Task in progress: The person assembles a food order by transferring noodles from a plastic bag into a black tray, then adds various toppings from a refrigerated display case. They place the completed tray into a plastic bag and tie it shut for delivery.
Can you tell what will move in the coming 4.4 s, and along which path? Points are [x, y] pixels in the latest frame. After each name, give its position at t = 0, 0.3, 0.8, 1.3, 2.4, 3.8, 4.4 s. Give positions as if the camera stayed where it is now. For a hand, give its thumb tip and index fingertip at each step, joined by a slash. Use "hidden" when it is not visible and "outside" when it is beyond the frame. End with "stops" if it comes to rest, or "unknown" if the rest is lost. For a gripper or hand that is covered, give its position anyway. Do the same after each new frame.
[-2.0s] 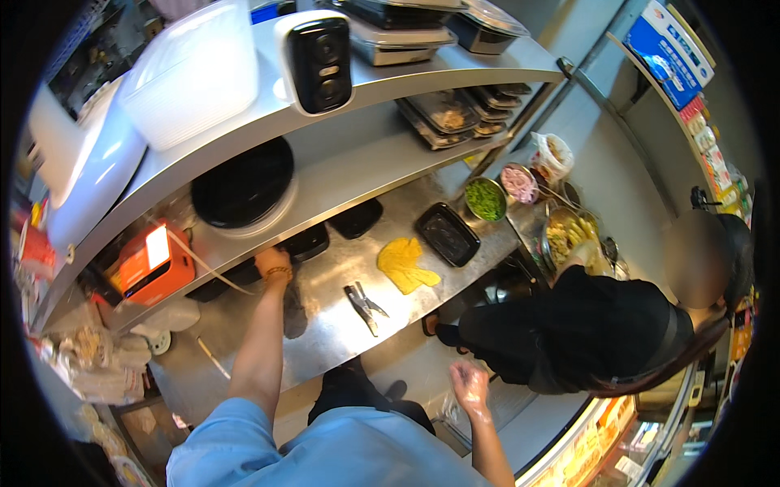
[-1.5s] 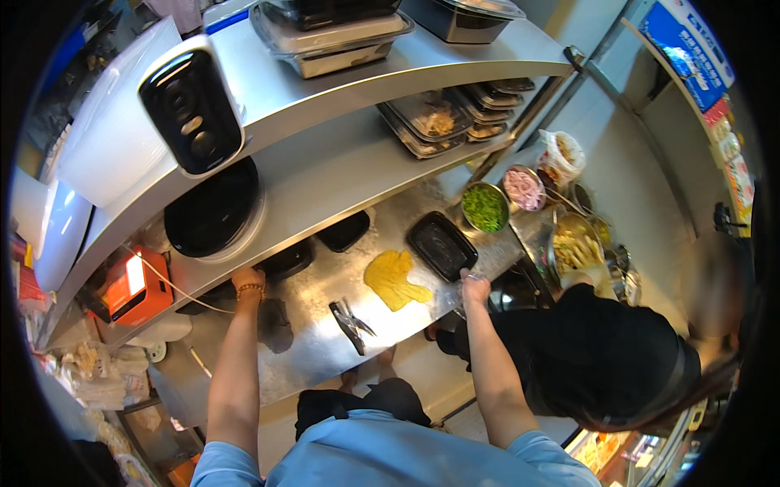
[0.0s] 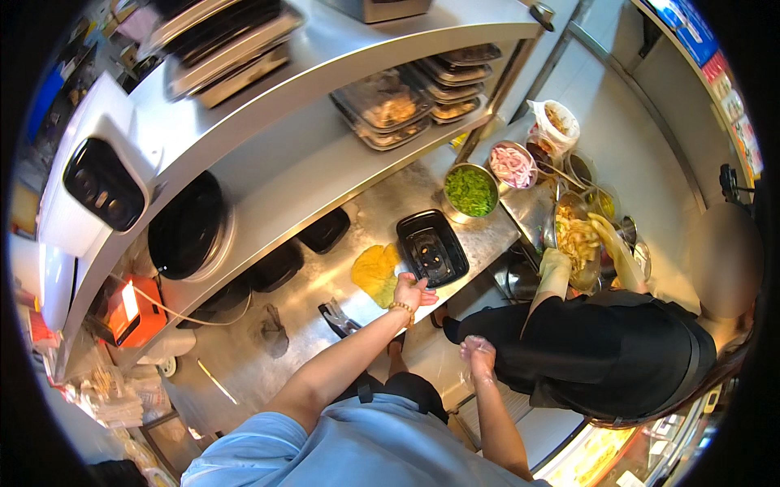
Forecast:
paper order receipt: hidden hidden hidden hidden [636, 473] [594, 416] [605, 408]
long paper order receipt: hidden hidden hidden hidden [667, 453] [634, 480] [671, 440]
yellow cloth: [377, 273] [377, 275] [367, 260] [386, 293] stops
left hand: [423, 281]/[413, 278] [375, 273]/[369, 264] [365, 268]/[368, 243] [374, 331]/[388, 318] outside/[573, 484] [599, 411]/[599, 413] [610, 405]/[609, 406]
right hand: [465, 338]/[467, 339] [467, 365]/[469, 365] [454, 421]/[451, 423] [482, 460]/[469, 442] outside [624, 484]/[624, 478] [663, 440]/[664, 430]

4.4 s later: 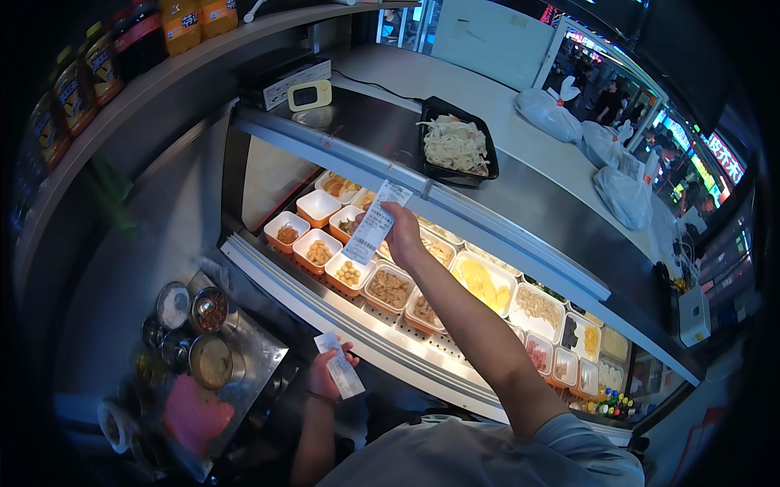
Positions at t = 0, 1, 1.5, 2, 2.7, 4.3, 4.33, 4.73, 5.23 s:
paper order receipt: [339, 365] [392, 438] outside outside hidden hidden hidden outside outside
long paper order receipt: [377, 222] [393, 271] hidden hidden hidden hidden hidden hidden hidden
left hand: [334, 353]/[339, 339] [379, 427]/[374, 405] outside outside outside unknown
right hand: [386, 206]/[366, 210] [409, 383]/[410, 389] [425, 472]/[425, 470] outside unknown

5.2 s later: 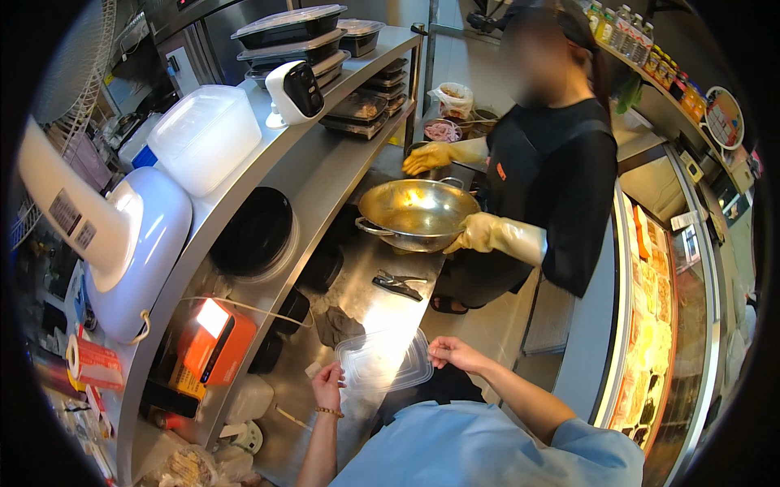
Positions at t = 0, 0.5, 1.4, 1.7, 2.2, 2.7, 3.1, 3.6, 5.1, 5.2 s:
black rectangular food tray: hidden [408, 202] [413, 226] [384, 341] [356, 343] stops
clear plastic lid: [384, 360] [408, 247] [413, 226] [383, 340] [356, 343] stops
white plastic bag with yellow logo: hidden hidden hidden hidden hidden hidden outside outside [326, 447] [325, 439]
left hand: [335, 366]/[340, 363] [373, 247]/[372, 251] [379, 242]/[380, 246] [359, 372]/[363, 376] [351, 356]/[331, 349] outside outside outside [326, 452]/[315, 453] [331, 445]/[321, 448]
right hand: [430, 351]/[429, 354] [445, 248]/[447, 251] [447, 216]/[446, 216] [410, 310]/[407, 308] [368, 333]/[354, 310] [369, 368]/[340, 340] [365, 393]/[353, 378] outside [333, 452]/[320, 439] [330, 445]/[327, 437]

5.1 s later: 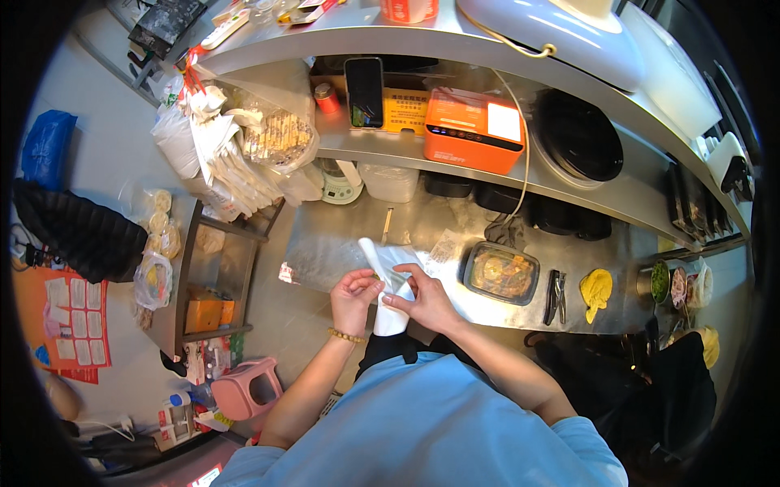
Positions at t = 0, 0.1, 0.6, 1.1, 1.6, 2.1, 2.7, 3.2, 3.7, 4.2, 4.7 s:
black rectangular food tray: [501, 273] [501, 273] [501, 273] [501, 273] [501, 273] [498, 277] [383, 272] [365, 284] [383, 267] stops
clear plastic lid: [501, 273] [501, 273] [501, 273] [501, 273] [501, 273] [498, 277] [383, 271] [366, 283] [384, 266] stops
white plastic bag with yellow logo: [390, 282] [400, 279] [390, 273] [413, 277] [417, 298] [371, 299] [405, 319] [378, 252] [390, 265] stops
left hand: [383, 283]/[375, 272] [393, 287]/[385, 276] [382, 294]/[378, 287] [407, 290]/[408, 288] [401, 299]/[395, 282] [346, 294]/[348, 272] [341, 275]/[358, 266] [344, 286]/[334, 270] [349, 278]/[350, 281] [359, 270]/[345, 271] [340, 265]/[339, 267]
right hand: [390, 294]/[398, 274] [397, 288]/[400, 280] [395, 293]/[398, 289] [409, 297]/[418, 296] [452, 272]/[458, 262] [520, 293]/[522, 288] [426, 290]/[445, 272] [407, 257]/[407, 249] [427, 207]/[427, 201] [463, 75]/[477, 62] [466, 71]/[476, 63]

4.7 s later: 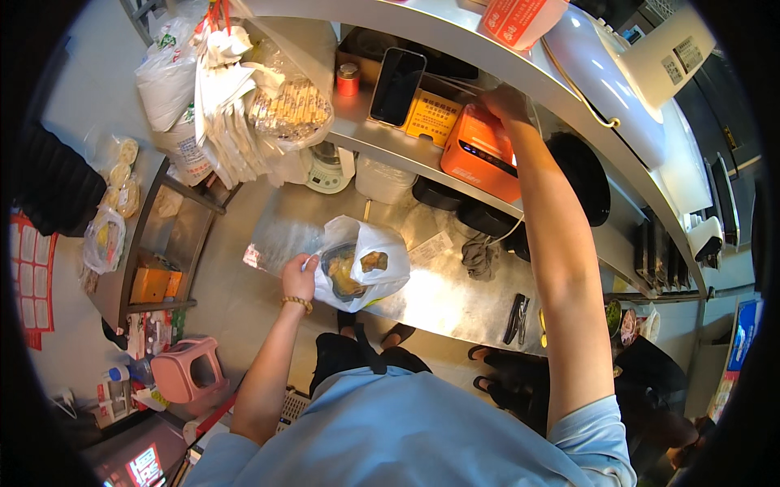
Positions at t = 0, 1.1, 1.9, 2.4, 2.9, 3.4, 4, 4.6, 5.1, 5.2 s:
white plastic bag with yellow logo: [361, 264] [362, 267] [340, 262] [334, 268] [369, 259] [355, 251] [355, 251] [359, 257] [352, 250] [354, 250]
paper order receipt: [430, 248] [430, 248] [430, 248] [430, 248] [454, 245] [430, 277] [444, 297] hidden hidden hidden
black and silver stapler: [517, 319] [517, 319] [517, 319] [517, 319] [517, 319] [517, 319] [517, 319] [443, 284] [370, 266] [369, 269]
wrapped chopsticks: [367, 211] hidden [356, 224] [334, 281] [359, 273] hidden hidden hidden hidden hidden
left hand: [312, 260]/[310, 262] [322, 250]/[330, 225] [284, 266]/[289, 230] [262, 222]/[278, 202] [307, 253]/[308, 225] [357, 275]/[361, 263] [336, 269]/[342, 253] [344, 275]/[339, 262] [351, 271]/[342, 261] [349, 275]/[347, 262]
right hand: [480, 90]/[489, 84] [387, 250]/[387, 227] [396, 224]/[396, 222] [375, 289]/[375, 286] [457, 225]/[452, 232] [428, 281]/[431, 278] [443, 308]/[453, 298] [467, 293]/[460, 268] [389, 242]/[387, 231] [392, 245]/[392, 235]

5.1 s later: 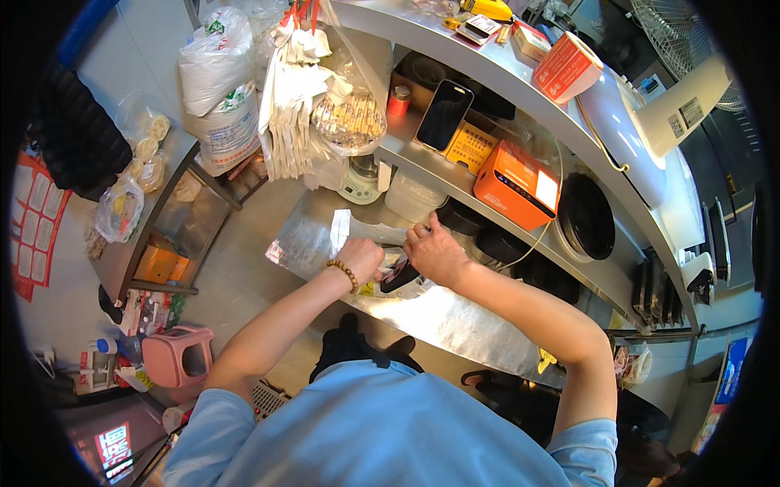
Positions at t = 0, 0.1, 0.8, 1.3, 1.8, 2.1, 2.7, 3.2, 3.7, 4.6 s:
white plastic bag with yellow logo: [380, 258] [383, 259] [394, 261] [393, 268] [382, 271] [385, 272] [386, 277] [383, 277] [370, 264] outside
black and silver stapler: [401, 273] [399, 276] [472, 294] [472, 300] [472, 307] [472, 307] [472, 307] [472, 307] [472, 307] hidden
left hand: [376, 278]/[370, 267] [375, 281]/[374, 269] [344, 244]/[350, 244] [346, 247]/[359, 222] [343, 246]/[352, 217] [356, 254]/[367, 228] [362, 271]/[365, 260] [362, 259]/[365, 252] [327, 245]/[329, 244] [562, 473]/[554, 469]
right hand: [419, 255]/[417, 245] [420, 258]/[420, 249] [460, 296]/[478, 293] [445, 273]/[436, 253] [427, 298]/[414, 296] [392, 275]/[389, 290] [416, 281]/[426, 279] [418, 270]/[412, 252] [417, 247]/[410, 249] outside

